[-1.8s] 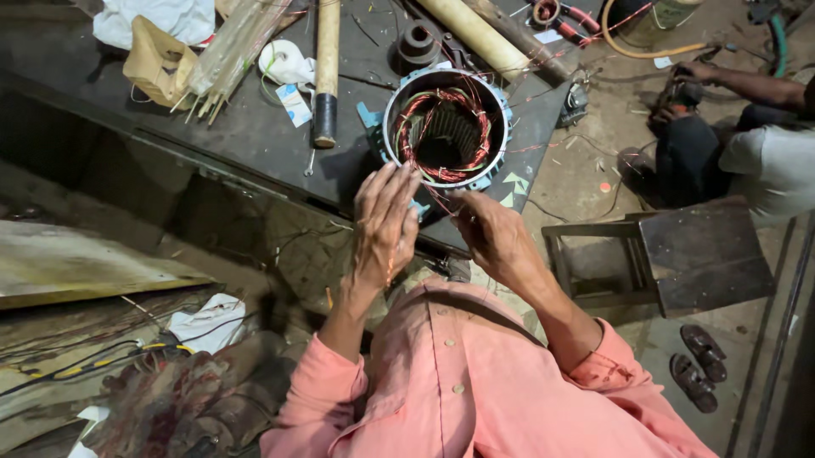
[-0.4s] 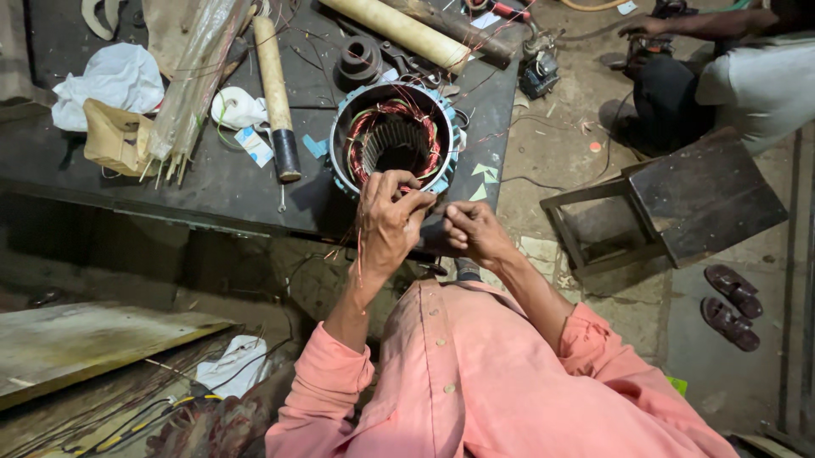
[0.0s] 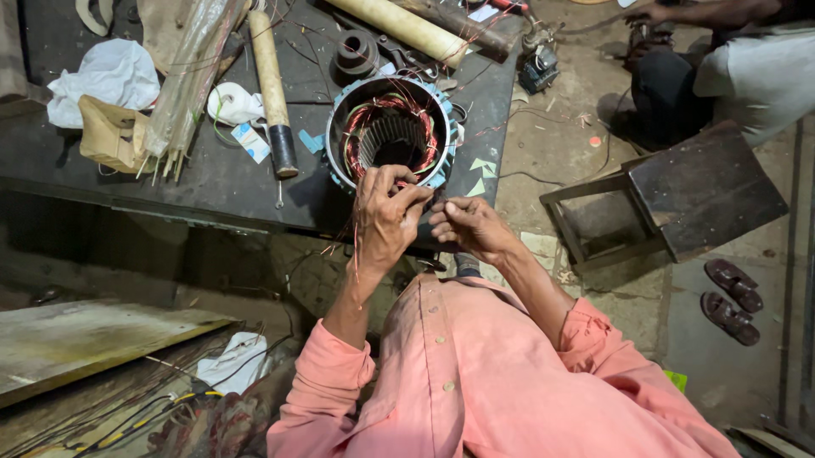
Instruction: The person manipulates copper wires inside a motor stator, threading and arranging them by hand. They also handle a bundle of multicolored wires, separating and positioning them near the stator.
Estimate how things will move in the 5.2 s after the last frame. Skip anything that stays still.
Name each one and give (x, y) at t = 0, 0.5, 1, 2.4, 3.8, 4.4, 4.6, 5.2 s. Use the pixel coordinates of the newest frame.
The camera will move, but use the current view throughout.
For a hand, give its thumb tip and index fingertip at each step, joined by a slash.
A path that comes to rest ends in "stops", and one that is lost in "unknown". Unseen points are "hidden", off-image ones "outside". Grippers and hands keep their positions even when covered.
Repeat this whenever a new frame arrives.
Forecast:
thin copper lead wires: (423, 197) (426, 201) (430, 206) (424, 219) (378, 240) (429, 194) (428, 198) (419, 197)
left hand: (424, 200)/(426, 192) (425, 200)/(428, 190) (419, 209)/(422, 190) (374, 222)/(369, 200) (339, 171)/(327, 132) (395, 187)/(386, 165) (401, 185)/(388, 160) (405, 180)/(393, 165)
right hand: (447, 201)/(431, 204) (456, 205)/(439, 210) (474, 211)/(451, 214) (471, 217)/(468, 212) (446, 265)/(429, 241) (484, 195)/(475, 198) (475, 201)/(464, 211) (436, 201)/(427, 213)

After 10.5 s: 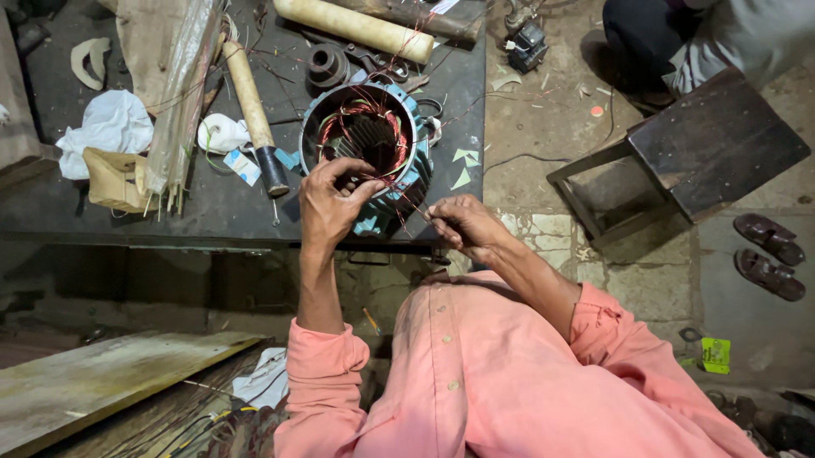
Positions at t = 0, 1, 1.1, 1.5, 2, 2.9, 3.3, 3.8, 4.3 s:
thin copper lead wires: (406, 201) (407, 199) (406, 198) (406, 202) (374, 243) (304, 223) (323, 220) (362, 229) (376, 219)
left hand: (380, 183)/(366, 171) (381, 182)/(367, 170) (380, 182)/(367, 170) (373, 190)/(361, 169) (318, 215)/(329, 204) (293, 256)/(299, 255) (334, 228)/(331, 230) (318, 204)/(332, 213) (301, 257)/(317, 269)
right hand: (435, 207)/(430, 217) (437, 201)/(430, 211) (438, 201)/(432, 211) (452, 202)/(447, 208) (437, 287)/(430, 277) (411, 208)/(421, 196) (413, 209)/(410, 207) (380, 241)/(378, 228) (396, 229)/(399, 231)

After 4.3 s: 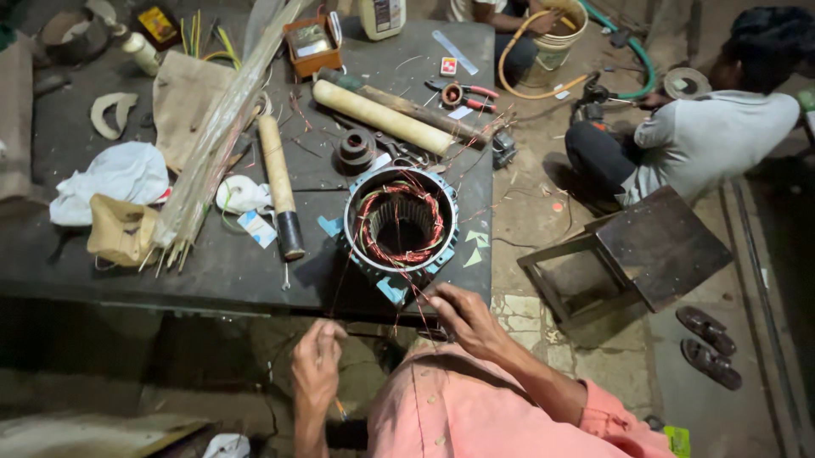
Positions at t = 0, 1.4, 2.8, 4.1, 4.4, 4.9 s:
thin copper lead wires: (410, 290) (445, 226) (406, 198) (399, 204) (385, 215) (383, 223)
left hand: (330, 324)/(341, 338) (410, 219)/(395, 181) (359, 230)/(358, 198) (358, 228)/(353, 196) (356, 229)/(365, 199) (374, 219)/(365, 192)
right hand: (434, 301)/(434, 303) (504, 218)/(492, 227) (475, 162)/(463, 165) (468, 177)/(449, 167) (419, 202)/(401, 193) (392, 224)/(387, 237)

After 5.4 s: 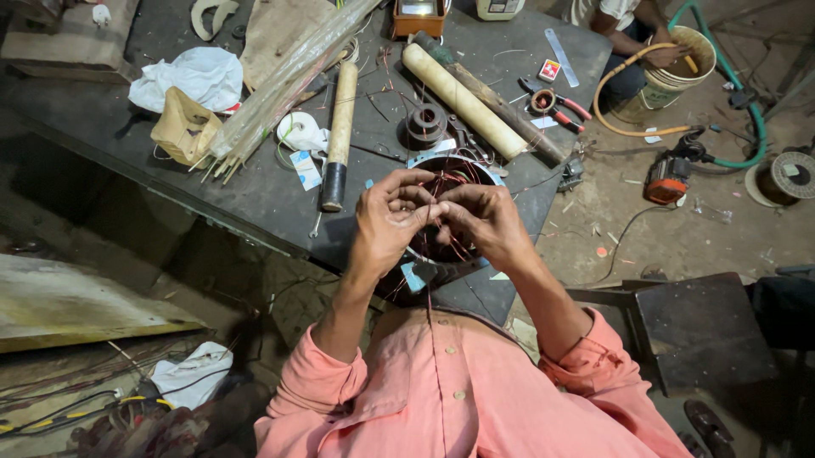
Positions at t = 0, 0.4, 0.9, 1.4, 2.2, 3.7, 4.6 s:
thin copper lead wires: (433, 207) (431, 210) (437, 191) (441, 189) (391, 178) (389, 173) (403, 177)
left hand: (440, 207)/(430, 176) (437, 209)/(431, 186) (426, 207)/(423, 197) (428, 199)/(427, 199) (378, 159)/(376, 158) (369, 164)/(377, 161) (382, 148)/(401, 162)
right hand: (439, 207)/(434, 209) (434, 211)/(438, 207) (464, 188)/(455, 160) (465, 186)/(461, 176) (464, 270)/(467, 244) (448, 291)/(438, 268) (444, 283)/(440, 265)

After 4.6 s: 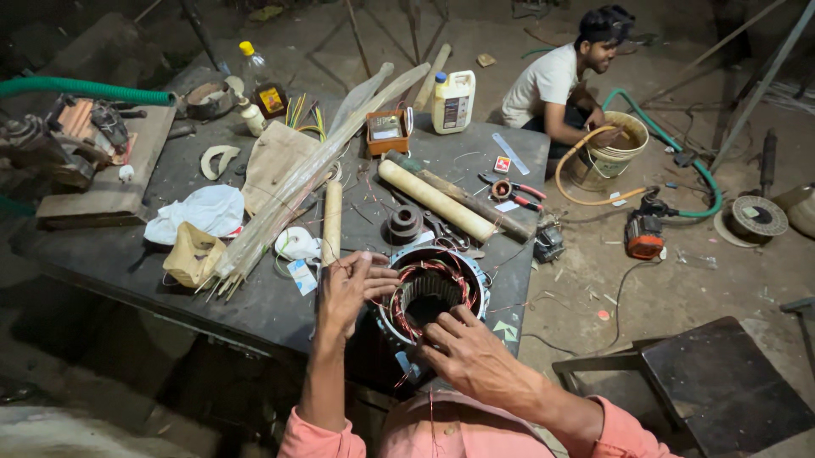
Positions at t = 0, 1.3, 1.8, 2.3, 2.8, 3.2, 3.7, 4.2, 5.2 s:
thin copper lead wires: (388, 274) (390, 271) (410, 261) (461, 294) (466, 306) (472, 320) (510, 309) (524, 319) (549, 302)
left hand: (367, 251)/(385, 261) (365, 292)/(359, 271) (331, 330)/(327, 319) (445, 335)/(440, 325) (440, 331)/(443, 318) (431, 324)/(434, 313) (466, 338)/(482, 315) (498, 326)/(507, 310) (488, 318)/(496, 308)
right hand: (435, 366)/(429, 349) (413, 222)/(413, 213) (454, 209)/(457, 218) (474, 243)/(467, 230) (489, 292)/(487, 278) (508, 323)/(506, 312) (537, 310)/(540, 303) (545, 324)/(547, 314) (632, 305)/(629, 291)

